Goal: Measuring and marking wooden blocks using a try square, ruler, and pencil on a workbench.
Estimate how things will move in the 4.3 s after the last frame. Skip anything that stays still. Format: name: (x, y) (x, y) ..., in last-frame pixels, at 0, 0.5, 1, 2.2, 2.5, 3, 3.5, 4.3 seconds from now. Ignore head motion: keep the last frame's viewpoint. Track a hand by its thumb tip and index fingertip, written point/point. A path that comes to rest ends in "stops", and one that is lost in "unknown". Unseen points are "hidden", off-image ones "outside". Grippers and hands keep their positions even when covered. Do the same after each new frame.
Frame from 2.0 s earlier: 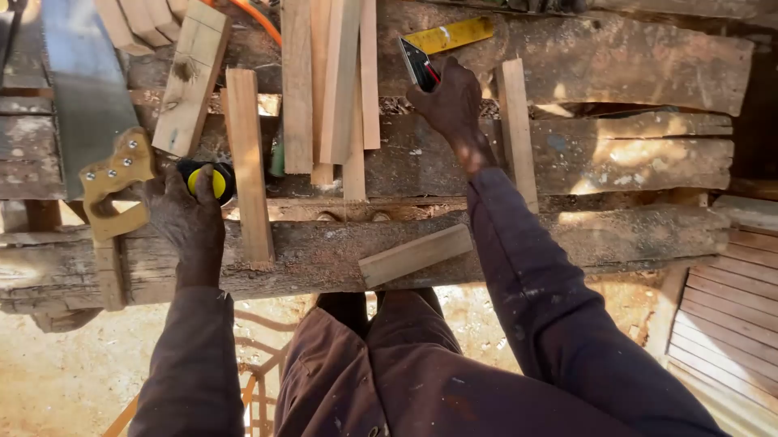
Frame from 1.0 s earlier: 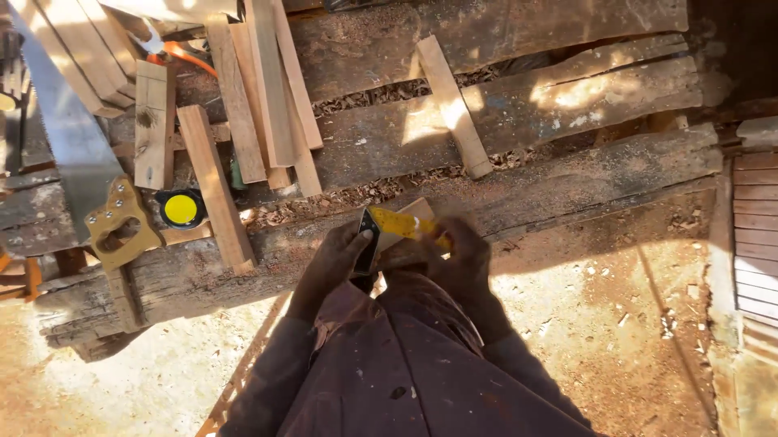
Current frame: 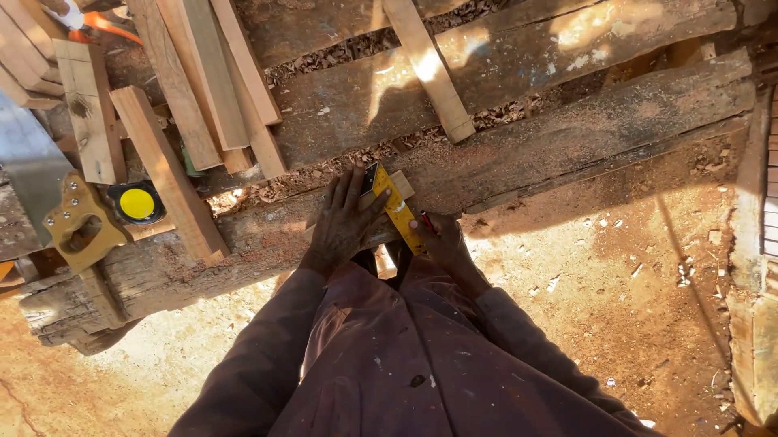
red pencil: (429, 222) (453, 207) (437, 210) (413, 194) (413, 196) (411, 192) (410, 193) (417, 206)
right hand: (413, 221)/(426, 239) (433, 196)/(433, 220) (454, 186)/(432, 198) (403, 185)/(400, 177) (408, 190)/(401, 183) (405, 184)/(397, 175) (408, 186)/(398, 180) (415, 206)/(408, 200)

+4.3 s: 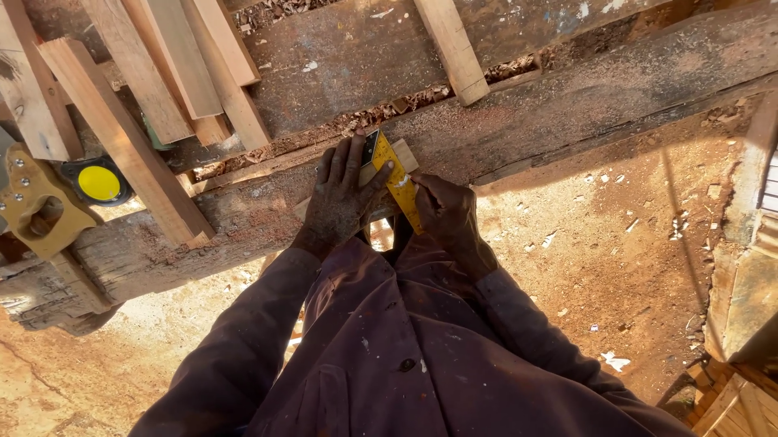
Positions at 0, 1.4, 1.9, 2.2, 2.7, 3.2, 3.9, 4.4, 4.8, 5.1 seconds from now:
try square with yellow blade and black handle: (393, 174) (397, 182) (385, 158) (295, 139) (452, 153) (460, 116) (400, 178) (390, 161) stops
red pencil: (425, 188) hidden (467, 182) (508, 164) hidden hidden (445, 200) (425, 189) stops
short pale wooden block: (359, 180) (360, 189) (368, 205) (368, 205) (356, 212) (317, 175) (382, 193) (367, 199) stops
left hand: (385, 187)/(394, 162) (387, 193)/(396, 167) (347, 164)/(324, 133) (309, 185)/(331, 186) (346, 153)/(372, 183) (336, 176)/(302, 167) (381, 210)/(365, 179) (398, 227)/(403, 182) (393, 220)/(400, 178) (394, 220)/(401, 178)
right hand: (423, 188)/(415, 181) (433, 202)/(423, 199) (469, 193)/(460, 183) (490, 185)/(485, 180) (455, 157)/(445, 133) (496, 185)/(498, 168) (418, 204)/(418, 211) (409, 194)/(408, 200) stops

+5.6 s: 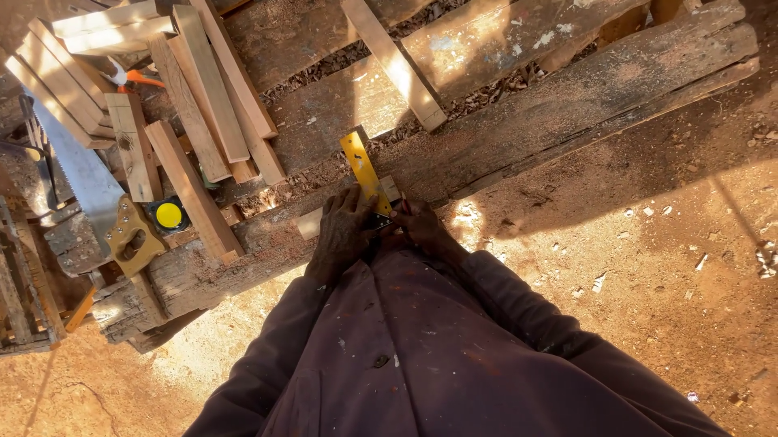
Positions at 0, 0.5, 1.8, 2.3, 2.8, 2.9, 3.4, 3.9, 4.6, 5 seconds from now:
try square with yellow blade and black handle: (368, 182) (369, 181) (371, 183) (369, 183) (371, 183) (371, 181) (441, 162) (368, 107) (362, 101) (362, 101)
red pencil: (405, 204) (405, 210) hidden hidden hidden hidden (475, 183) (391, 120) (418, 207) (408, 218)
short pale wooden block: (348, 208) (346, 208) (344, 209) (343, 208) (347, 208) (349, 207) (351, 196) (322, 222) stops
left hand: (379, 231)/(377, 193) (374, 234)/(377, 194) (380, 213)/(377, 191) (376, 218)/(376, 191) (375, 229)/(376, 196) (375, 232)/(377, 194) (363, 215)/(337, 196) (302, 233)/(326, 241) (148, 229)/(162, 235) (137, 214)/(147, 232)
right hand: (389, 210)/(388, 216) (401, 210)/(401, 193) (392, 188)/(386, 195) (385, 181)/(386, 186) (404, 201)/(411, 211) (384, 215)/(396, 222) (456, 187)/(475, 200) (380, 124)/(391, 134) (403, 208)/(403, 222) (392, 214)/(391, 226)

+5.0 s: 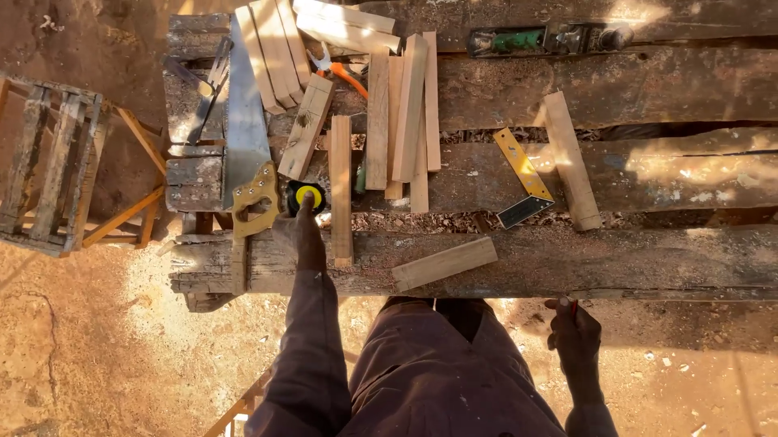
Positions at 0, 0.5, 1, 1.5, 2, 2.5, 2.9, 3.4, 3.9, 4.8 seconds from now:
black and yellow tape measure: (308, 198) (418, 309) (471, 332) (444, 275) (451, 275) (433, 280) (454, 271) (411, 281) (430, 282) (451, 268)
red pencil: (574, 310) (482, 308) (542, 316) (570, 255) (583, 240) (585, 247) (587, 252) (711, 219) (663, 227) (581, 240)
left hand: (312, 193)/(309, 213) (438, 322)/(416, 304) (502, 335)/(507, 318) (463, 274)/(454, 272) (476, 279)/(464, 276) (453, 281)/(455, 282) (475, 269)/(467, 268) (442, 284)/(435, 283) (454, 279)/(449, 279) (475, 269)/(465, 266)
right hand: (561, 300)/(544, 307) (454, 310)/(452, 313) (518, 322)/(523, 326) (540, 257)/(550, 260) (556, 243)/(564, 242) outside (559, 252)/(567, 267) (684, 207)/(697, 217) (685, 209)/(684, 239) (553, 239)/(560, 249)

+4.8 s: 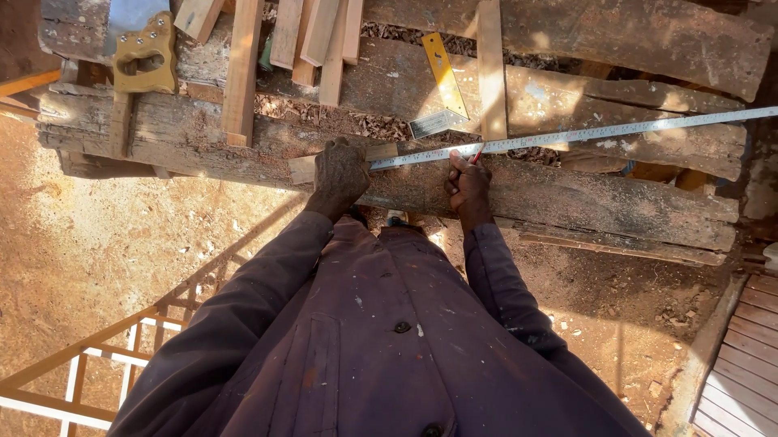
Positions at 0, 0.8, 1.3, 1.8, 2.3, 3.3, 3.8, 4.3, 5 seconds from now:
red pencil: (477, 155) (473, 154) (473, 155) (473, 157) (443, 172) (418, 166) stops
right hand: (452, 151)/(456, 163) (448, 152)/(453, 163) (446, 151)/(451, 164) (448, 153)/(453, 166) (434, 161)/(432, 164) (415, 163)/(411, 161) (410, 164)/(409, 161) (411, 162)/(409, 159) (416, 161)/(414, 160)

